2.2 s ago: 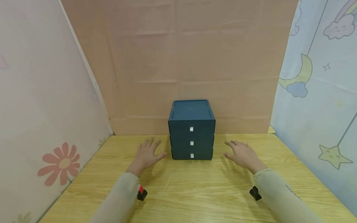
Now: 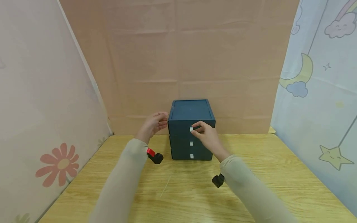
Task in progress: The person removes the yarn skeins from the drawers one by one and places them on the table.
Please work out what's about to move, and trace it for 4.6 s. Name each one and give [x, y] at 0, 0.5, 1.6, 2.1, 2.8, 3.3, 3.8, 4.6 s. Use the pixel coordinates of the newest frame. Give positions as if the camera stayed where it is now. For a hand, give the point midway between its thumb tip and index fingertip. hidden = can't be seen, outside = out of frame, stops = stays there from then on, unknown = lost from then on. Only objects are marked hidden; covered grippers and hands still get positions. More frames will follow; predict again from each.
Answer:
dark blue plastic drawer with white handle: [191, 128] [191, 128] [193, 129] [192, 130] [193, 137] [193, 140] [193, 143] [193, 145]
right hand: [194, 130] [192, 129] [193, 132] [194, 133] [194, 143] [194, 148] [194, 152] [195, 155]

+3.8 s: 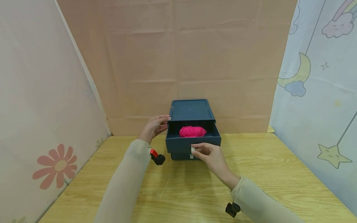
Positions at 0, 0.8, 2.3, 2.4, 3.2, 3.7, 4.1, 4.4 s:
plump pink yarn skein: [192, 132] [192, 132] [192, 132] [192, 132] [188, 133] [188, 132] [187, 125] [194, 112]
right hand: [194, 151] [195, 154] [195, 119] [195, 123] [193, 133] [195, 133] [195, 123] [203, 110]

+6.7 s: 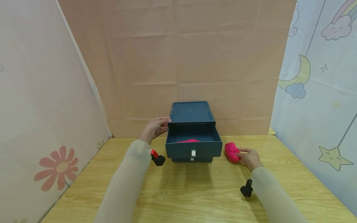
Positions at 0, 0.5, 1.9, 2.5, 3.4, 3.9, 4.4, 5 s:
plump pink yarn skein: [233, 152] [232, 152] [230, 151] [224, 149] stops
right hand: [241, 154] [242, 155] [240, 152] [247, 138] [208, 111] [193, 125] [190, 138] [190, 141]

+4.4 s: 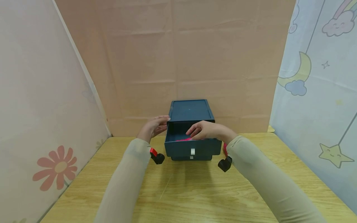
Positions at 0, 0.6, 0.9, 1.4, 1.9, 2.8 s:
slim pink yarn skein: [187, 140] [187, 138] [188, 138] [189, 134] [198, 115] [233, 125]
right hand: [192, 139] [192, 141] [192, 140] [196, 132] [208, 115] [241, 128]

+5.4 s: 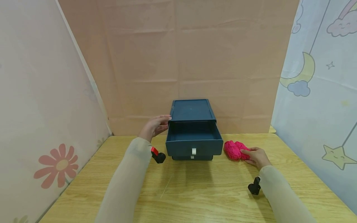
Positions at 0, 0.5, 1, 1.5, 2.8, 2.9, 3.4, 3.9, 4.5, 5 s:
dark blue plastic drawer with white handle: [194, 144] [194, 144] [194, 144] [194, 144] [194, 144] [194, 144] [193, 141] [193, 135] [192, 128] [192, 128]
right hand: [249, 152] [253, 151] [255, 141] [246, 122] [197, 157] [197, 157] [196, 152] [195, 141] [195, 134] [195, 133]

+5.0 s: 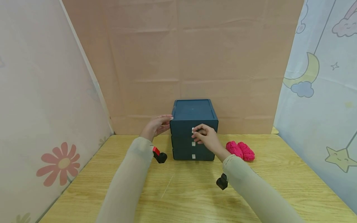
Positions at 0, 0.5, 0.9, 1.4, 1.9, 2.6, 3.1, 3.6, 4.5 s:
dark blue plastic drawer with white handle: [194, 142] [194, 142] [194, 142] [194, 142] [194, 143] [194, 146] [195, 151] [195, 156] [196, 163]
right hand: [196, 133] [197, 135] [197, 147] [197, 147] [196, 146] [196, 151] [197, 159] [197, 166] [197, 174]

